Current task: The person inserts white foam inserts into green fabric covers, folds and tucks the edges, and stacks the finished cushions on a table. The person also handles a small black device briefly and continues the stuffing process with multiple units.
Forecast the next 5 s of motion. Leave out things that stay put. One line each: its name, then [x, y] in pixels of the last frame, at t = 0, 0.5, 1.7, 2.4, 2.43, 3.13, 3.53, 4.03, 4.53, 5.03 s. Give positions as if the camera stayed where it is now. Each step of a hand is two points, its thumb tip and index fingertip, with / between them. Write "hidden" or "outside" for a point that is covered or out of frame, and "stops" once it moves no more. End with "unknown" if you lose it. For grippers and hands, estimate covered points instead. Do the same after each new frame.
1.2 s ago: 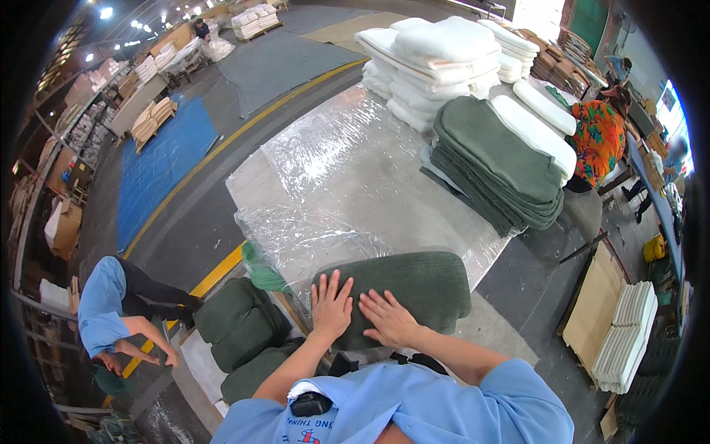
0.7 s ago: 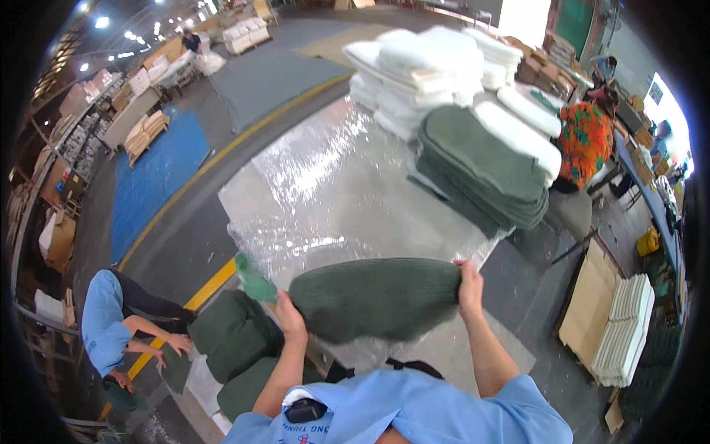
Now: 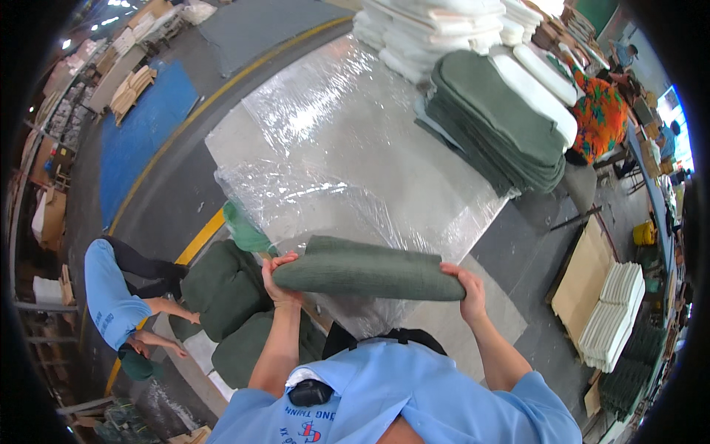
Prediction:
dark green cushion: [368, 272] [376, 252] [392, 237] [292, 386] [296, 388] [276, 396] [276, 394] [278, 390] stops
left hand: [258, 255]/[283, 255] [360, 244]/[373, 238] [374, 296]/[388, 301] [291, 432]/[285, 413] [293, 433]/[287, 415] [301, 421]/[305, 417] [279, 402]/[286, 399] [291, 399]/[299, 402] [311, 392]/[283, 388] [305, 385]/[282, 379]
right hand: [459, 274]/[442, 270] [395, 238]/[377, 227] [395, 213]/[390, 177] [355, 361]/[341, 335] [355, 361]/[342, 337] [406, 342]/[406, 330] [419, 358]/[419, 349] [405, 362]/[408, 356] [404, 363]/[406, 354] [435, 351]/[437, 344]

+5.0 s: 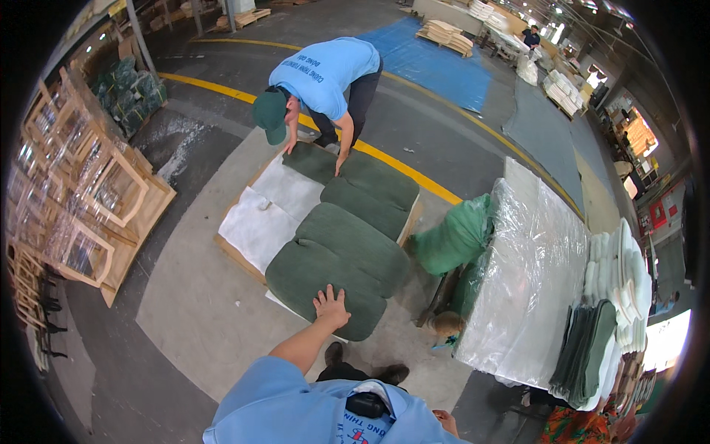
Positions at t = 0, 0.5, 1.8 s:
left hand: [350, 317]/[340, 290] [393, 365]/[381, 350] [526, 354]/[525, 349]
right hand: [430, 413]/[432, 411] [461, 423]/[460, 420] [590, 403]/[588, 399]

